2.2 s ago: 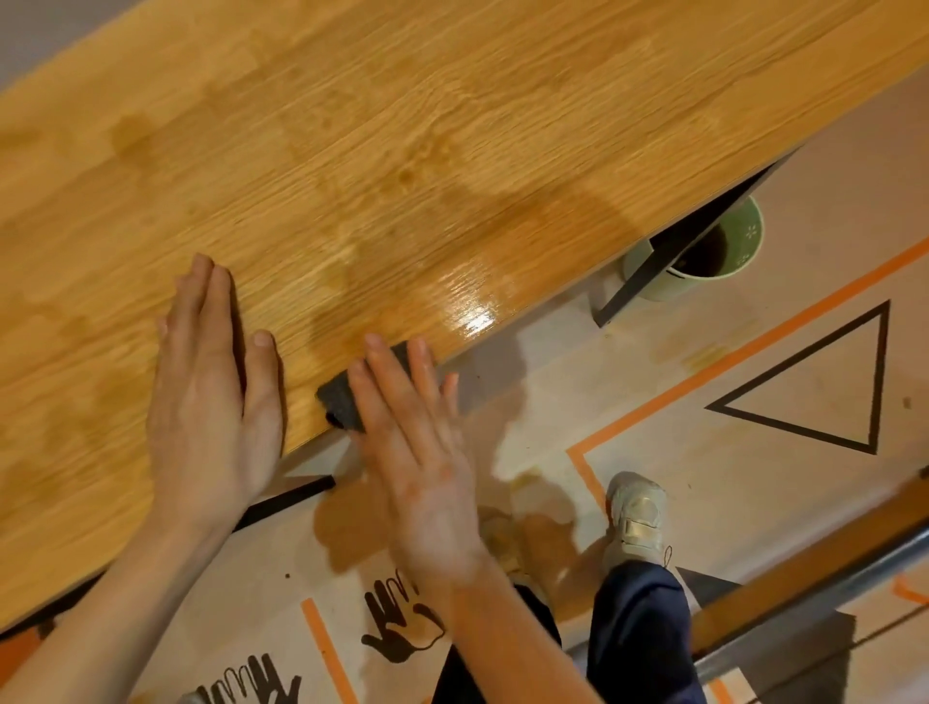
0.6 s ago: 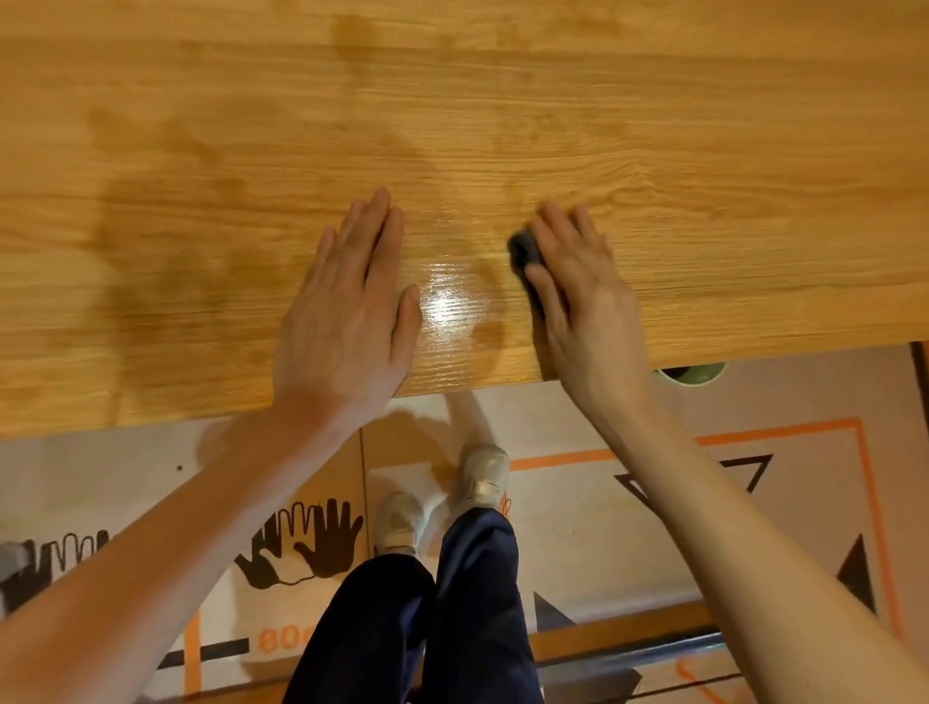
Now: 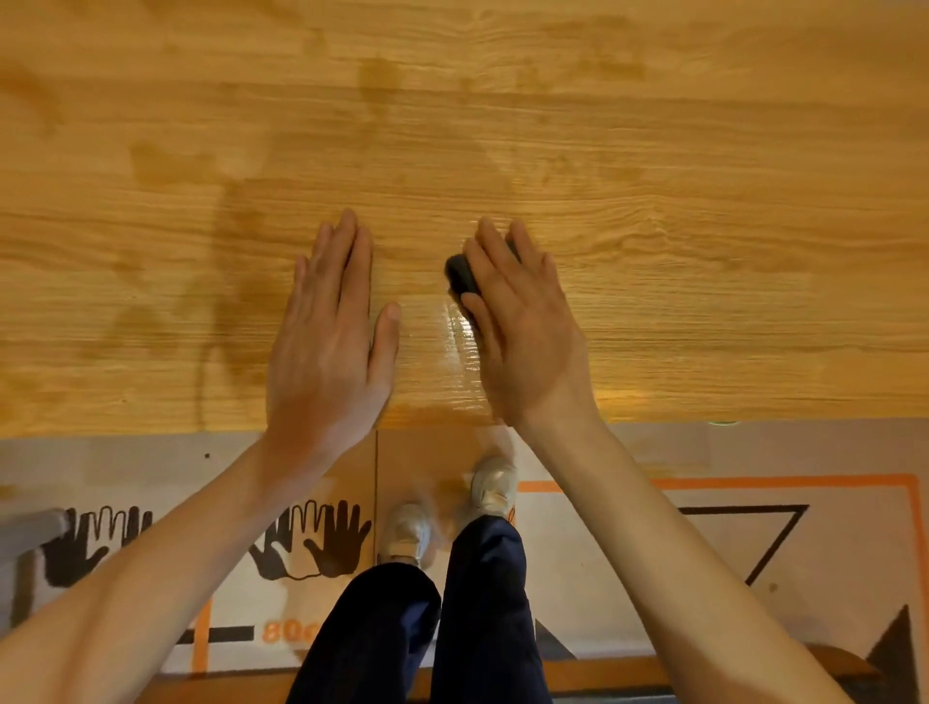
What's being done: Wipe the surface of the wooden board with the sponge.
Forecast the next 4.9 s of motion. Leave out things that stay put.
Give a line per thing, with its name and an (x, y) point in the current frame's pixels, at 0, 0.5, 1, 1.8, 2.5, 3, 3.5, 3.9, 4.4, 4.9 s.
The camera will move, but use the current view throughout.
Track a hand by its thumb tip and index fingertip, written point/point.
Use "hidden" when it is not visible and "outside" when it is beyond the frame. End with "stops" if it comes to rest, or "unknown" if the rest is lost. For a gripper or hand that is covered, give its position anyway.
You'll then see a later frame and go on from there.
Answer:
dark gray sponge: (467, 273) (452, 272) (457, 239) (668, 217) (614, 161) (647, 126) (663, 112) (498, 78) (427, 38) (641, 85)
left hand: (384, 293)/(350, 224) (393, 298)/(361, 228) (392, 300)/(362, 229) (392, 273)/(356, 202) (339, 93)/(313, 34) (342, 99)/(313, 36) (342, 98)/(318, 44) (340, 104)/(317, 43) (346, 102)/(320, 49) (354, 37)/outside
right hand: (477, 289)/(485, 240) (471, 291)/(470, 232) (469, 277)/(454, 214) (665, 228)/(678, 187) (603, 186)/(623, 141) (648, 139)/(667, 108) (665, 117)/(688, 90) (511, 111)/(514, 55) (449, 67)/(428, 14) (640, 114)/(648, 49)

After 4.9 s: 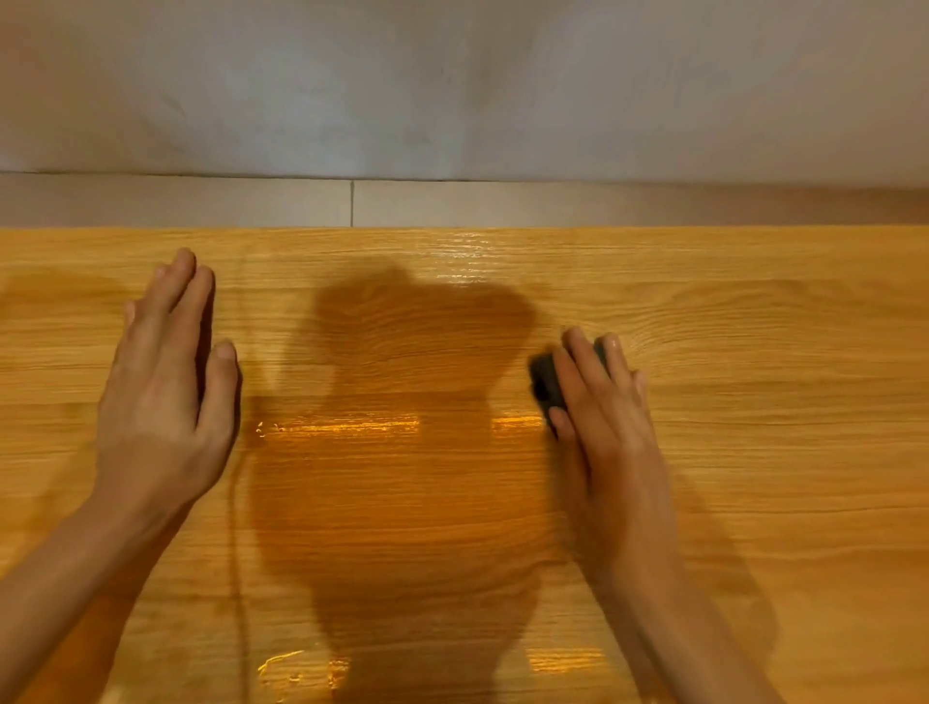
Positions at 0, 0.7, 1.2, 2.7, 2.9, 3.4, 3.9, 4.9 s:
dark gray sponge: (557, 377) (470, 214) (402, 217) (428, 213) (270, 214) (339, 217) (91, 211) (18, 243)
left hand: (218, 338)/(196, 268) (215, 339)/(192, 269) (213, 337)/(193, 269) (215, 334)/(188, 264) (215, 337)/(190, 263) (61, 354)/(51, 287) outside outside
right hand: (557, 407)/(565, 339) (485, 231)/(488, 185) (422, 239)/(421, 180) (429, 188)/(456, 204) (259, 223)/(275, 194) (325, 205)/(335, 207) (68, 197)/(119, 219) (18, 267)/(34, 208)

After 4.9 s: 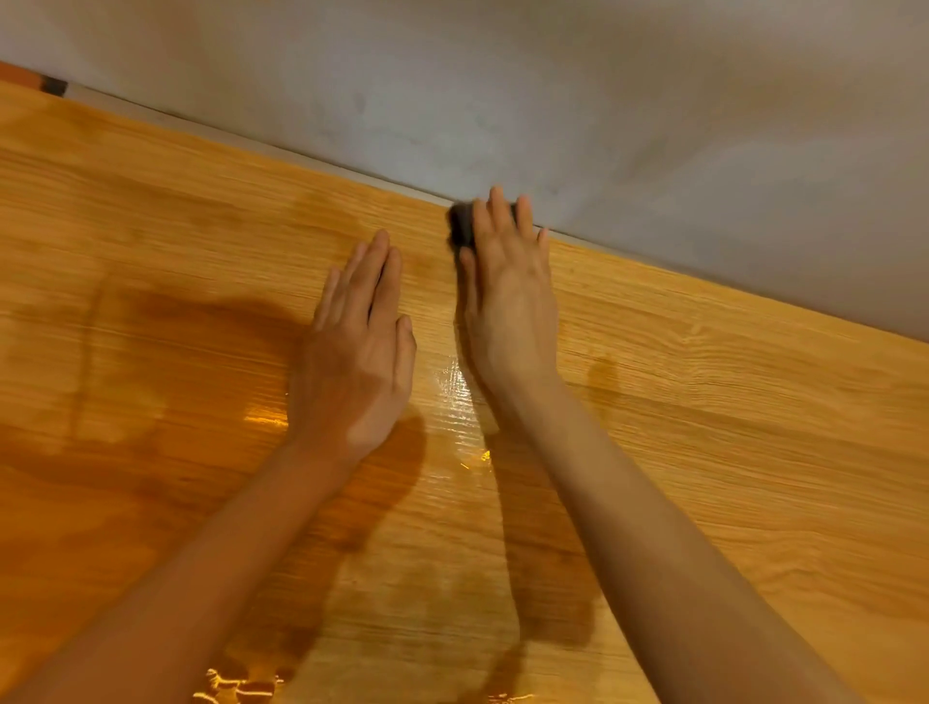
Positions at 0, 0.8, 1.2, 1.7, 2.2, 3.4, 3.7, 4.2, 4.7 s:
dark gray sponge: (467, 225) (492, 355) (529, 372) (556, 371) (590, 338) (641, 433) (459, 403) (523, 455) (554, 497)
left hand: (401, 308)/(388, 244) (401, 311)/(387, 246) (403, 311)/(386, 244) (403, 312)/(389, 246) (401, 311)/(387, 246) (367, 385)/(347, 316) (336, 436)/(318, 364) (335, 436)/(315, 366) (328, 430)/(312, 362)
right hand: (471, 245)/(485, 201) (495, 378)/(514, 325) (531, 397)/(556, 345) (559, 394)/(575, 345) (603, 353)/(612, 305) (644, 459)/(660, 405) (445, 429)/(464, 371) (521, 481)/(536, 428) (555, 516)/(571, 459)

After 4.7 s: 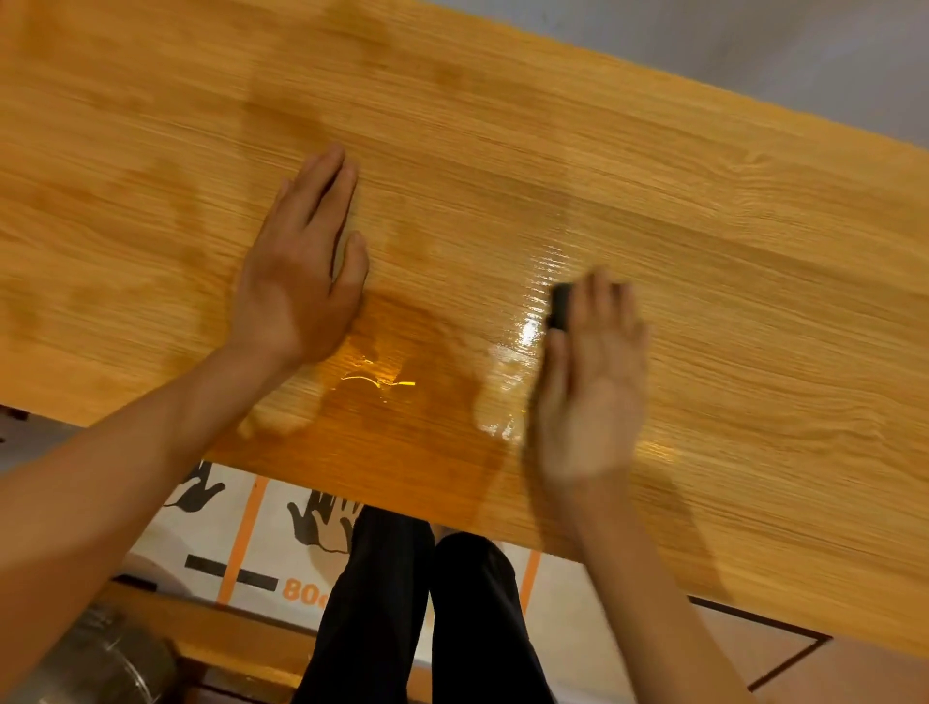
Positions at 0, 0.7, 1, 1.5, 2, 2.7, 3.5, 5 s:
dark gray sponge: (566, 308) (421, 311) (679, 420) (413, 359) (534, 498) (488, 464) (397, 413) hidden
left hand: (347, 227)/(336, 161) (362, 227)/(335, 156) (361, 234)/(340, 162) (322, 334)/(317, 264) (317, 329)/(315, 259) stops
right hand: (565, 324)/(588, 271) (417, 348)/(437, 286) (677, 446)/(710, 396) (414, 387)/(434, 332) (537, 522)/(559, 468) (497, 493)/(502, 431) (396, 436)/(413, 382) unknown

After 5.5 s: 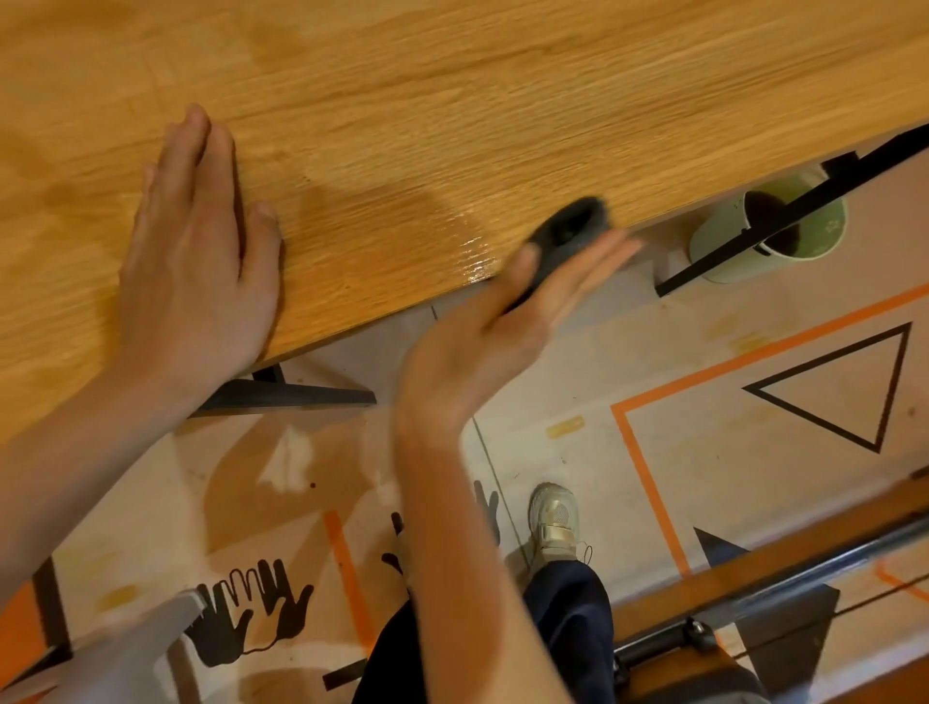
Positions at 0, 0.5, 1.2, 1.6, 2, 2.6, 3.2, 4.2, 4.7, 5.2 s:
dark gray sponge: hidden (504, 250) (397, 307) (253, 344) (174, 355) (354, 193) (289, 125) (154, 131) (79, 162) (26, 170)

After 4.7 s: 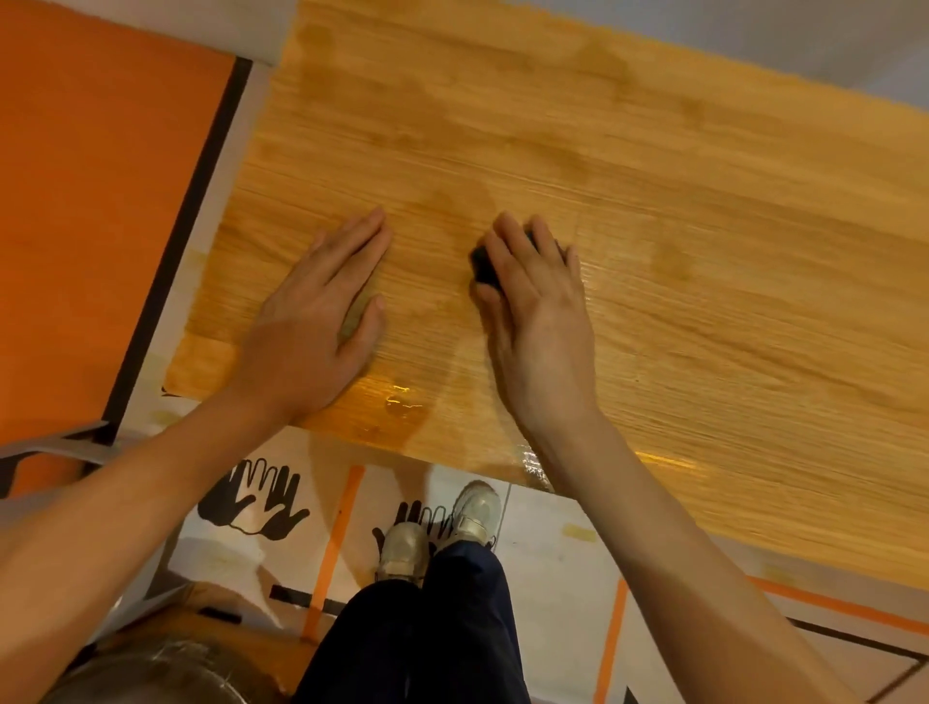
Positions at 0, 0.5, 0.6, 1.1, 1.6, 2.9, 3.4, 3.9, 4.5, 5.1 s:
dark gray sponge: (493, 266) (457, 248) (488, 289) (468, 274) (486, 228) (518, 180) (486, 128) (494, 114) (501, 83) (689, 37)
left hand: (380, 293)/(379, 224) (383, 291)/(384, 223) (387, 293)/(386, 223) (387, 294)/(386, 222) (400, 165)/(402, 101) (405, 161)/(406, 105) (409, 166)/(412, 103) (413, 170)/(413, 112) (435, 58)/(439, 5) (447, 45)/outside
right hand: (487, 284)/(499, 236) (438, 270)/(452, 227) (479, 308)/(489, 257) (452, 293)/(470, 243) (464, 241)/(481, 208) (510, 191)/(538, 157) (468, 144)/(494, 105) (475, 134)/(496, 94) (477, 106)/(496, 63) (689, 45)/(706, 10)

